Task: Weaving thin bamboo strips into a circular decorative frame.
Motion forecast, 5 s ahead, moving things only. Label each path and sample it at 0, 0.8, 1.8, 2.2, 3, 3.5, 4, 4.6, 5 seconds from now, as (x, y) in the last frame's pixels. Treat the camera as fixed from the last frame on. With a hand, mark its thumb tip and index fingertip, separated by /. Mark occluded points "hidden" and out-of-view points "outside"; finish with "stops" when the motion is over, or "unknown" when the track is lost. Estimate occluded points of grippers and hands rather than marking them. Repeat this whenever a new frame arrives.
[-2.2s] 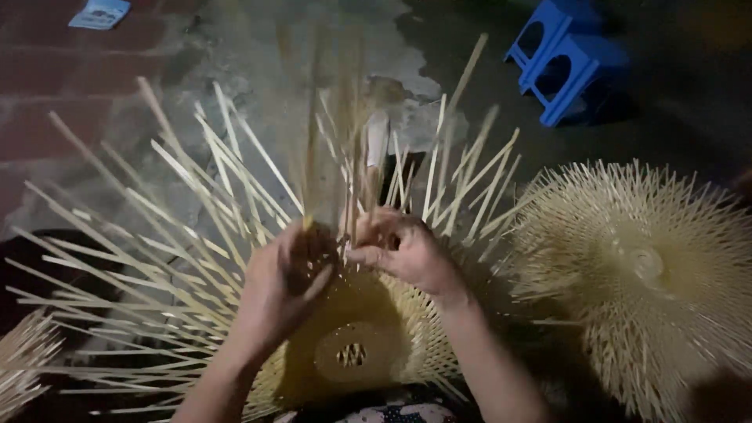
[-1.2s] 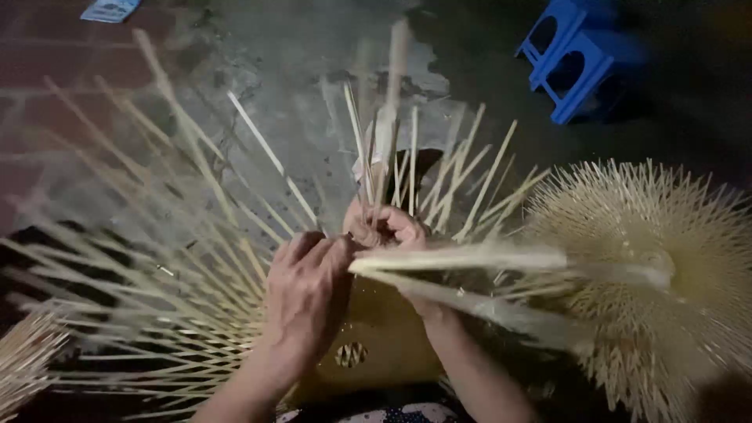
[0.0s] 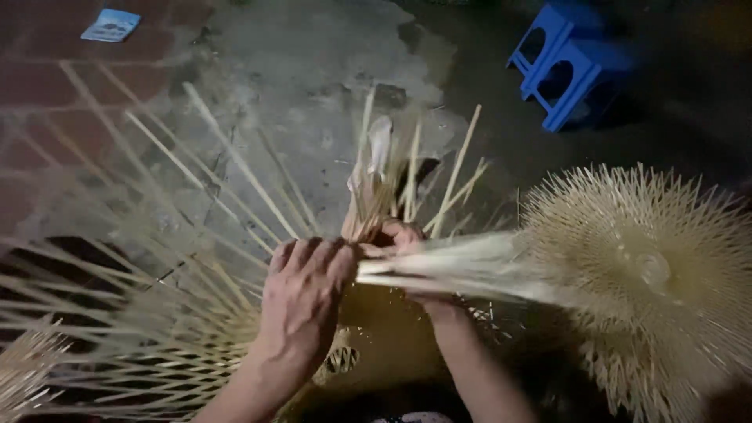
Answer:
round woven bamboo frame with long loose spokes: (350, 333) (339, 333) (341, 336) (336, 307) (340, 314) (326, 335) (333, 334) (322, 332) (331, 330)
left hand: (337, 272)/(353, 247) (341, 260)/(341, 244) (343, 267)/(343, 253) (354, 223)/(356, 206) (288, 246)/(283, 208) (303, 256)/(285, 202) (314, 259)/(300, 206) (321, 250)/(297, 265) (319, 246)/(320, 237)
right hand: (365, 258)/(362, 246) (369, 242)/(364, 238) (393, 262)/(395, 258) (388, 259)/(376, 238) (350, 245)/(342, 236) (323, 278)/(319, 265) (327, 279)/(327, 277) (320, 275)/(323, 266) (345, 248)/(346, 241)

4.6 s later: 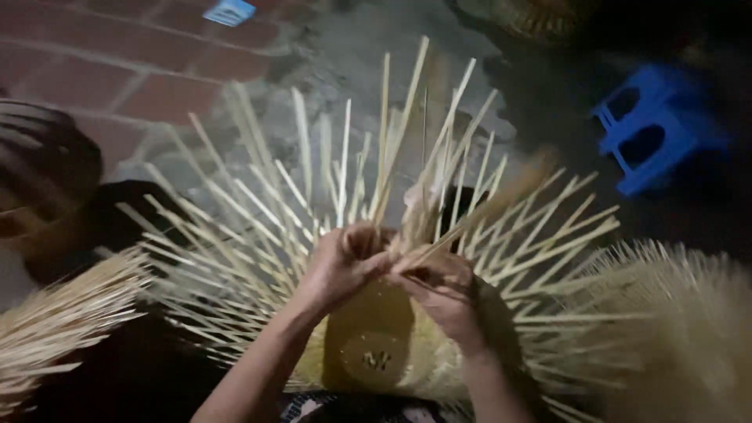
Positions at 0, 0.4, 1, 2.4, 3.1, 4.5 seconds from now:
round woven bamboo frame with long loose spokes: (376, 333) (379, 333) (378, 315) (370, 329) (370, 326) (392, 322)
left hand: (389, 254)/(364, 262) (388, 250)/(391, 242) (328, 263)/(381, 243) (393, 252)/(393, 223) (399, 254)/(401, 250) (397, 270)/(408, 252)
right hand: (392, 278)/(396, 271) (410, 259)/(411, 253) (421, 239)/(436, 223) (412, 266)/(410, 252) (413, 271)/(413, 259) (440, 278)/(435, 248)

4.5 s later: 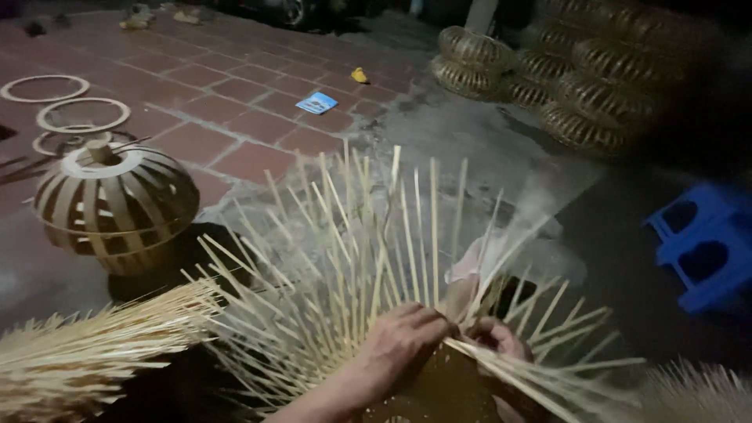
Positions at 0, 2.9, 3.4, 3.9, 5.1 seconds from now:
round woven bamboo frame with long loose spokes: (421, 397) (425, 383) (424, 379) (416, 395) (386, 409)
left hand: (433, 342)/(446, 326) (448, 354)/(447, 327) (438, 332)/(443, 319) (430, 330)/(438, 321) (404, 324)/(424, 326)

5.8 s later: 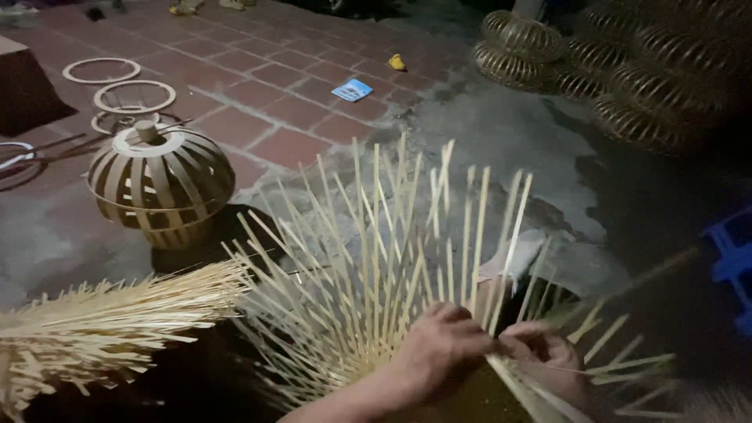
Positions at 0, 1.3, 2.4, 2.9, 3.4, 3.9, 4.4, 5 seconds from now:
round woven bamboo frame with long loose spokes: (452, 405) (425, 419) outside (439, 397) (463, 405) (437, 397) outside outside
left hand: (485, 347)/(498, 345) (466, 360)/(473, 350) (452, 362)/(465, 357) (460, 321)/(476, 323) (478, 368)/(483, 354) (467, 339)/(478, 330) (477, 384)/(494, 374) (459, 363)/(481, 339)
right hand: (507, 346)/(508, 336) (496, 336)/(502, 331) (490, 327)/(498, 316) (504, 331)/(516, 320) (500, 333)/(505, 313) (518, 347)/(521, 330) (497, 332)/(509, 328) (495, 338)/(504, 317)

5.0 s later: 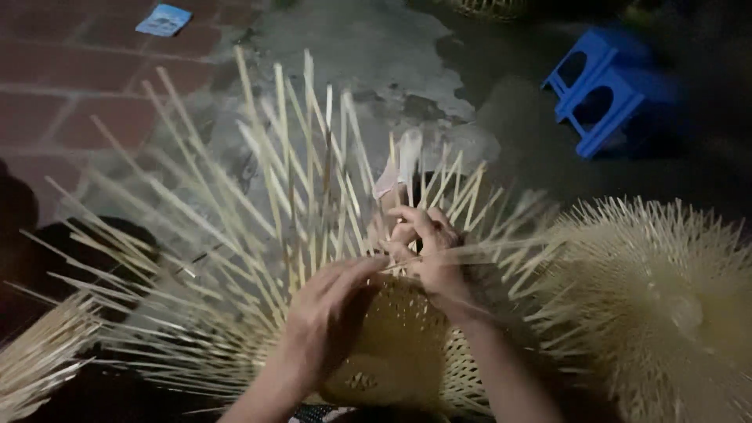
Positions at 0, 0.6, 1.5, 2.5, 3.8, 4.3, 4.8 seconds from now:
left hand: (363, 286)/(373, 257) (361, 279)/(343, 252) (363, 286)/(360, 266) (362, 283)/(363, 259) (347, 271)/(325, 222) (365, 286)/(361, 268) (364, 288)/(354, 266)
right hand: (393, 247)/(395, 225) (395, 242)/(392, 234) (409, 240)/(415, 242) (396, 258)/(405, 253) (404, 227)/(410, 213) (394, 239)/(393, 234) (406, 245)/(413, 241)

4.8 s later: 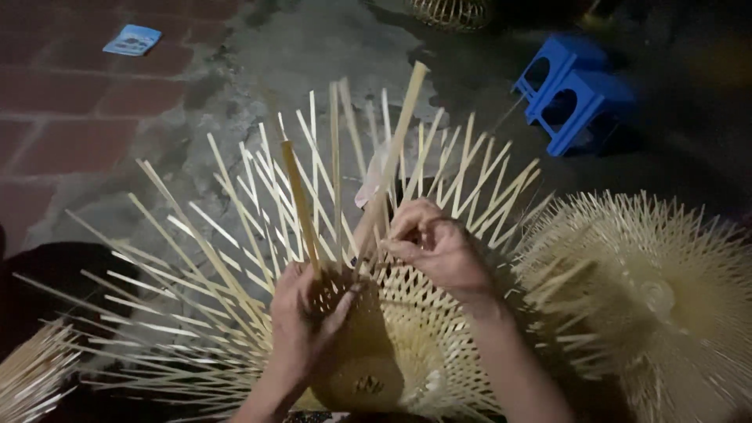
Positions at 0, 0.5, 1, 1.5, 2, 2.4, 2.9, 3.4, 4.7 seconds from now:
round woven bamboo frame with long loose spokes: (368, 351) (373, 360) (375, 355) (376, 354) (373, 346) (378, 348) (371, 348) (381, 355) (389, 346)
left hand: (348, 298)/(337, 277) (367, 305)/(367, 288) (360, 312)/(358, 284) (361, 294)/(369, 276) (349, 282)/(352, 269) (354, 294)/(360, 279) (337, 275)/(313, 246) (366, 295)/(358, 277) (381, 303)/(386, 292)
right hand: (386, 252)/(393, 249) (368, 253)/(364, 247) (377, 234)/(380, 215) (368, 245)/(380, 229) (386, 252)/(387, 248) (370, 226)/(369, 211) (374, 223)/(373, 215) (391, 247)/(393, 240) (380, 255)/(383, 250)

